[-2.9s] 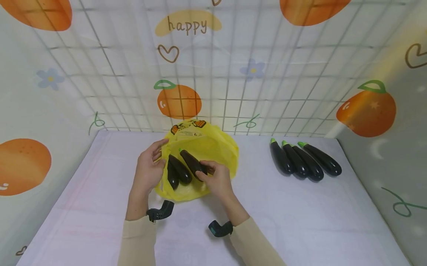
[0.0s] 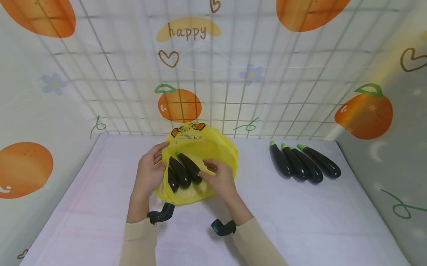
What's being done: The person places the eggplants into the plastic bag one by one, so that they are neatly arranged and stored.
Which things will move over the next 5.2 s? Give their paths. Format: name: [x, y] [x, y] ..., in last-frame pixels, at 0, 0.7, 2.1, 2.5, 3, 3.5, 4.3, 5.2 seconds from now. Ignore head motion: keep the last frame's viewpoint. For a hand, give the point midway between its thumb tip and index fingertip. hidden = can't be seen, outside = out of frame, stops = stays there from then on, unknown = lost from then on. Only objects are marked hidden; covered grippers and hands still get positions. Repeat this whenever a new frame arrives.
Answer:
dark purple eggplant: [280, 160] [280, 160] [280, 160] [279, 159] [277, 159] [277, 157] [277, 157] [281, 147]
right hand: [216, 165] [257, 148] [298, 158] [298, 159] [295, 160] [291, 161] [290, 162] [296, 153]

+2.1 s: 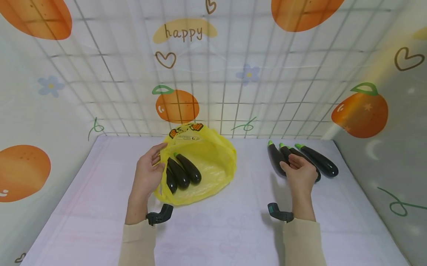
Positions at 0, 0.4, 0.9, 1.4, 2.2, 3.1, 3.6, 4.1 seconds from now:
dark purple eggplant: [276, 158] [276, 159] [275, 158] [275, 157] [274, 156] [278, 146] [277, 140] [270, 137]
right hand: [296, 157] [295, 158] [292, 160] [289, 161] [288, 162] [294, 152] [293, 147] [287, 145]

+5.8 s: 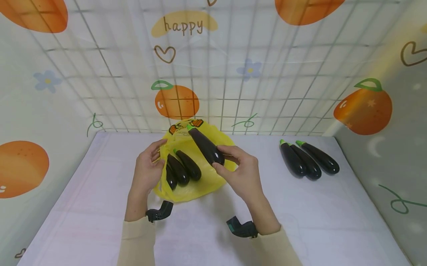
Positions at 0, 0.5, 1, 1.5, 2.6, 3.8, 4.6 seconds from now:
dark purple eggplant: [207, 147] [201, 154] [202, 159] stops
right hand: [229, 156] [222, 160] [223, 163] [223, 165] [223, 166] [262, 146] [299, 149]

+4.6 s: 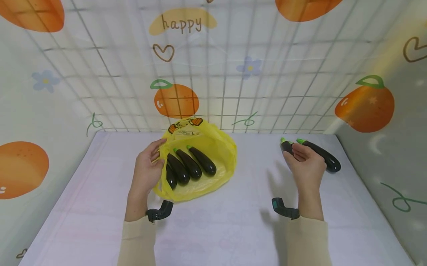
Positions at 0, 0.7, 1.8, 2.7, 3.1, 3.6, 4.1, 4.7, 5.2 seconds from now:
dark purple eggplant: [288, 148] [288, 148] [291, 156] [290, 139] [285, 134] [265, 133] [248, 133] [221, 141] [210, 148]
right hand: [299, 147] [313, 157] [307, 161] [307, 146] [302, 142] [286, 140] [269, 142] [244, 149] [233, 154]

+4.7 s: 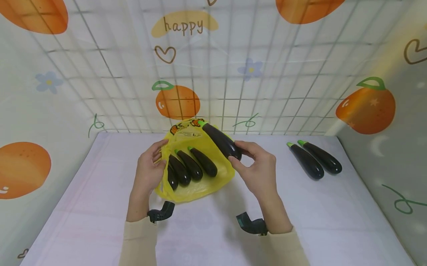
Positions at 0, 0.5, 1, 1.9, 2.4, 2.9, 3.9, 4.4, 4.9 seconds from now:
dark purple eggplant: [222, 141] [211, 149] [211, 152] [214, 154] [214, 158] stops
right hand: [245, 150] [234, 155] [233, 158] [235, 160] [236, 161] [235, 162] [237, 158] [251, 150] [286, 145]

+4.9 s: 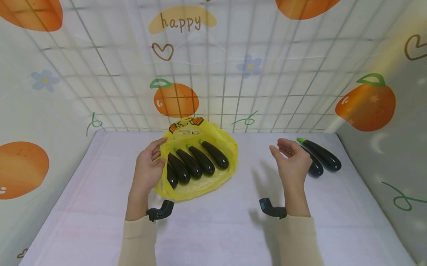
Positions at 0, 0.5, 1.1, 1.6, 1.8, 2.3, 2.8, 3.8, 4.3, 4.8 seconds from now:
dark purple eggplant: [314, 165] [314, 165] [314, 165] [305, 156] [305, 157] [305, 155] [305, 146] [302, 131] [282, 128] [248, 130]
right hand: [286, 143] [314, 148] [329, 156] [326, 161] [324, 163] [323, 162] [324, 153] [322, 139] [302, 137] [273, 140]

